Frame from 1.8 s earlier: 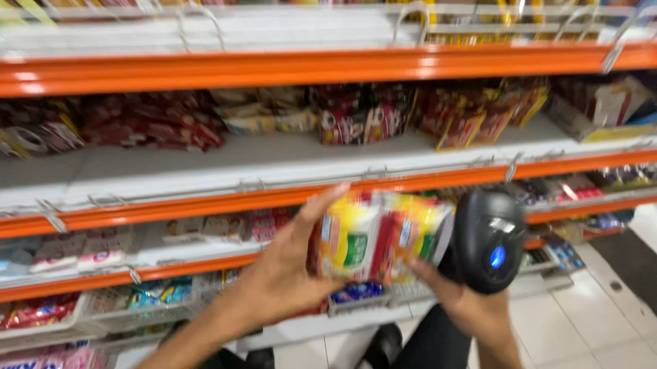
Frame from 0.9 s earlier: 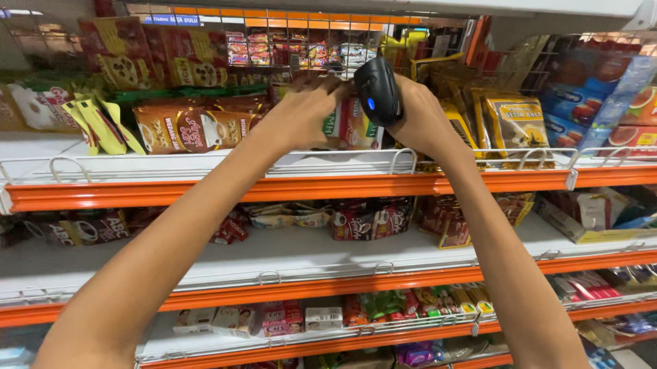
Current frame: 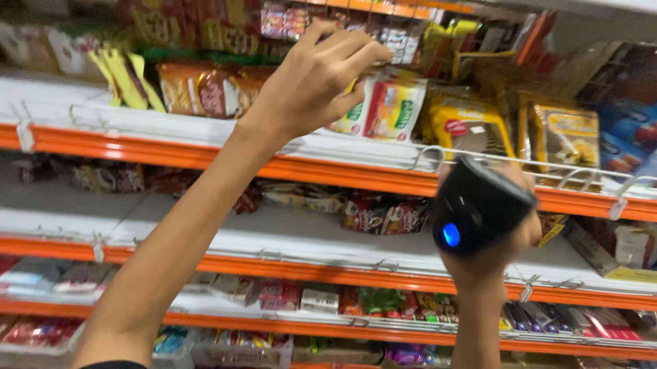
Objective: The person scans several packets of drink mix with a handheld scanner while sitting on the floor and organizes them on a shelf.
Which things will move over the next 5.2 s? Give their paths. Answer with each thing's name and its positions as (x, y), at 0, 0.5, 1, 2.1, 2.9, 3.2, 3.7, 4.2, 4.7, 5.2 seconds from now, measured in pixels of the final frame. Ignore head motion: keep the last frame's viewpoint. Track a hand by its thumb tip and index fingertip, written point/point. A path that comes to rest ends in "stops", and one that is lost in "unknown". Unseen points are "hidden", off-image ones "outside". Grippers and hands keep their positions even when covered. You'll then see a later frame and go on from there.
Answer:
black handheld barcode scanner: (477, 208) outside outside outside outside outside outside outside outside outside
left hand: (369, 86)/(390, 48) outside outside outside outside outside outside outside outside outside
right hand: (455, 178)/(483, 168) outside outside outside outside outside outside outside outside outside

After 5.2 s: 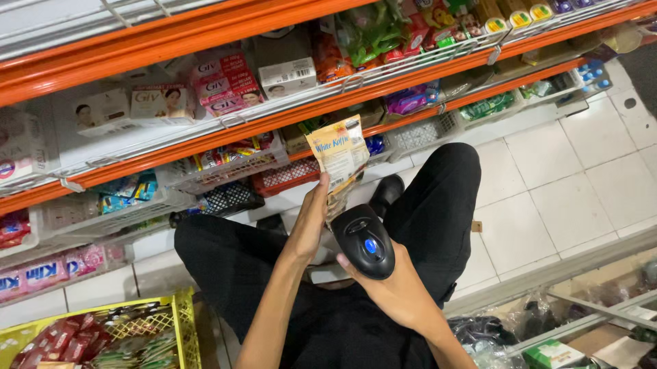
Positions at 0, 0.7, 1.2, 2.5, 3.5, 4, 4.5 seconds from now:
black handheld barcode scanner: (363, 241) (371, 259) (391, 234) (383, 250) (366, 256) (389, 250) (353, 260)
bunch of cream White Koffie sachets: (340, 157) (312, 147) (330, 178) (339, 208) (319, 167) (333, 186) (332, 181)
left hand: (323, 175)/(349, 168) (284, 154)/(317, 146) (292, 184)/(319, 168) (306, 209)/(315, 202) (296, 175)/(318, 164) (305, 179)/(330, 174) (323, 206)/(331, 176)
right hand: (340, 259)/(353, 252) (348, 277)/(359, 269) (365, 257)/(363, 222) (364, 243)/(376, 215) (343, 276)/(356, 280) (364, 267)/(370, 266) (336, 275)/(350, 275)

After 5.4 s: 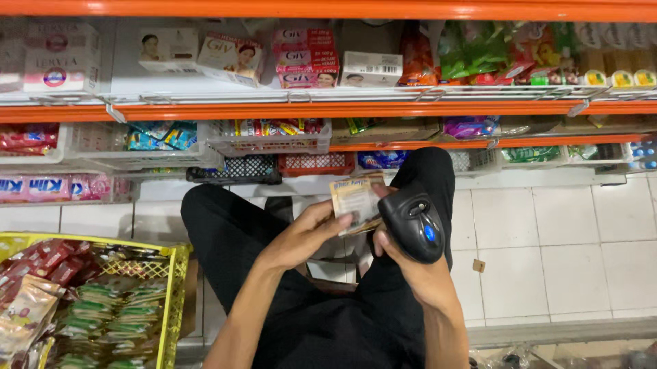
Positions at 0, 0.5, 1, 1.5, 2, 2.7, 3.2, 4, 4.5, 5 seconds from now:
black handheld barcode scanner: (414, 223) (370, 263) (372, 269) (371, 277) (386, 268) (380, 262) (361, 273) (408, 245) (357, 268) (357, 254)
bunch of cream White Koffie sachets: (357, 202) (337, 189) (328, 184) (327, 178) (330, 195) (318, 191) (330, 199) (347, 200) (336, 189) (335, 180)
left hand: (350, 218)/(363, 205) (337, 213)/(344, 183) (325, 198)/(327, 165) (319, 184)/(320, 159) (316, 205)/(315, 170) (303, 195)/(313, 180) (315, 194)/(325, 182) (349, 235)/(348, 203) (343, 226)/(336, 184) (338, 204)/(332, 180)
right hand: (374, 235)/(378, 196) (349, 275)/(358, 274) (352, 286)/(361, 280) (353, 291)/(366, 293) (364, 276)/(378, 225) (360, 270)/(366, 274) (344, 288)/(360, 290) (379, 256)/(381, 259) (338, 285)/(351, 287) (337, 275)/(351, 274)

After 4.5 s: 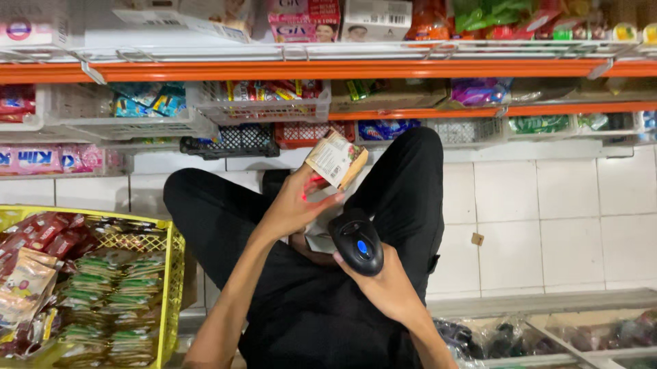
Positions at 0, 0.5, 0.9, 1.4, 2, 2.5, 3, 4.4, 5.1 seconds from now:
black handheld barcode scanner: (357, 242) (358, 228) (368, 227) (375, 234) (353, 246) (407, 189) (408, 190) (477, 148) (429, 215)
bunch of cream White Koffie sachets: (337, 160) (335, 151) (342, 150) (317, 150) (313, 151) (344, 207) (334, 195) (397, 164) (369, 193)
left hand: (344, 200)/(337, 155) (339, 176)/(332, 151) (332, 181)/(338, 154) (330, 163)/(321, 127) (324, 159)/(313, 125) (338, 232)/(344, 185) (328, 232)/(320, 159) (367, 236)/(352, 162) (362, 257)/(369, 191)
right hand: (338, 259)/(350, 261) (337, 249)/(351, 249) (345, 246)/(355, 250) (350, 250)/(362, 263) (336, 262)/(351, 265) (372, 199)/(384, 167) (360, 195)/(379, 199) (431, 150)/(441, 141) (384, 217)/(398, 195)

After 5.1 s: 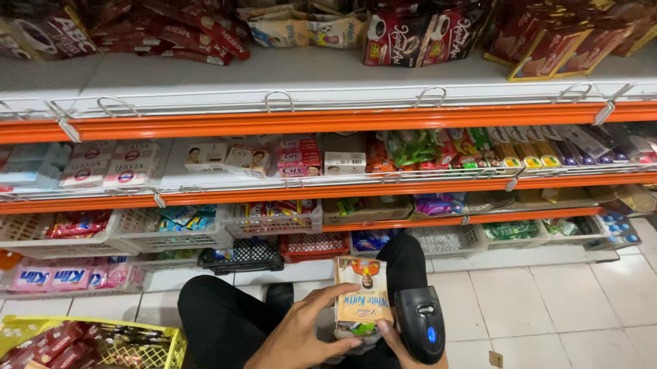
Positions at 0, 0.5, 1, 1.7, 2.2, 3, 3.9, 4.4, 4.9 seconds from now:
black handheld barcode scanner: (420, 323) (393, 326) (413, 289) (413, 297) (398, 308) (411, 285) (411, 296) (429, 300) (412, 291)
bunch of cream White Koffie sachets: (361, 297) (349, 305) (366, 304) (371, 324) (344, 290) (364, 293) (337, 276) (347, 297) (345, 310)
left hand: (354, 347)/(355, 288) (345, 310)/(341, 290) (367, 355)/(350, 275) (349, 337)/(361, 311) (335, 266)/(329, 238) (364, 358)/(359, 278) (317, 251)/(293, 229) (347, 296)/(326, 259) (344, 350)/(325, 270)
right hand: (380, 326)/(391, 305) (353, 342)/(371, 292) (376, 307)/(392, 302) (389, 306)/(390, 299) (359, 334)/(376, 296) (377, 310)/(383, 297) (368, 317)/(382, 290) (377, 321)/(389, 296) (377, 323)/(388, 296)

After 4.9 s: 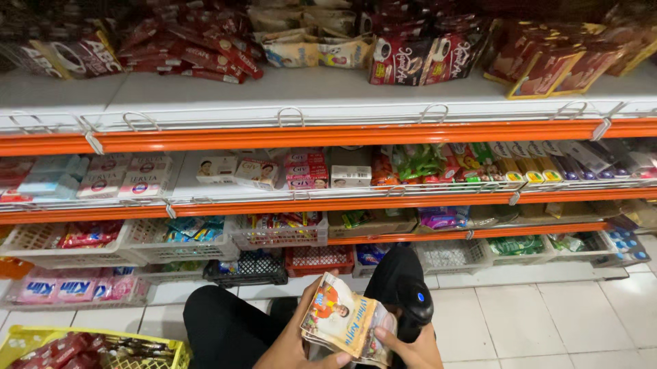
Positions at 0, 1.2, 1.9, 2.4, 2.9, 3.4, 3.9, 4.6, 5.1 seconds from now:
black handheld barcode scanner: (414, 303) (516, 230) (386, 151) (337, 28) (351, 46) (351, 41) (351, 46) (357, 41) (357, 44)
bunch of cream White Koffie sachets: (347, 320) (378, 239) (314, 114) (294, 45) (309, 69) (310, 65) (307, 73) (298, 80) (307, 70)
left hand: (345, 355)/(327, 278) (324, 264)/(311, 178) (304, 145)/(288, 90) (296, 89)/(280, 12) (301, 97)/(295, 46) (302, 96)/(292, 32) (295, 93)/(278, 41) (251, 12)/(273, 7) (292, 30)/(286, 17)
right hand: (379, 335)/(389, 309) (430, 250)/(456, 219) (364, 159)/(374, 121) (351, 60)/(344, 7) (351, 73)/(355, 33) (340, 71)/(355, 24) (340, 73)/(350, 31) (349, 77)/(354, 46) (346, 63)/(352, 28)

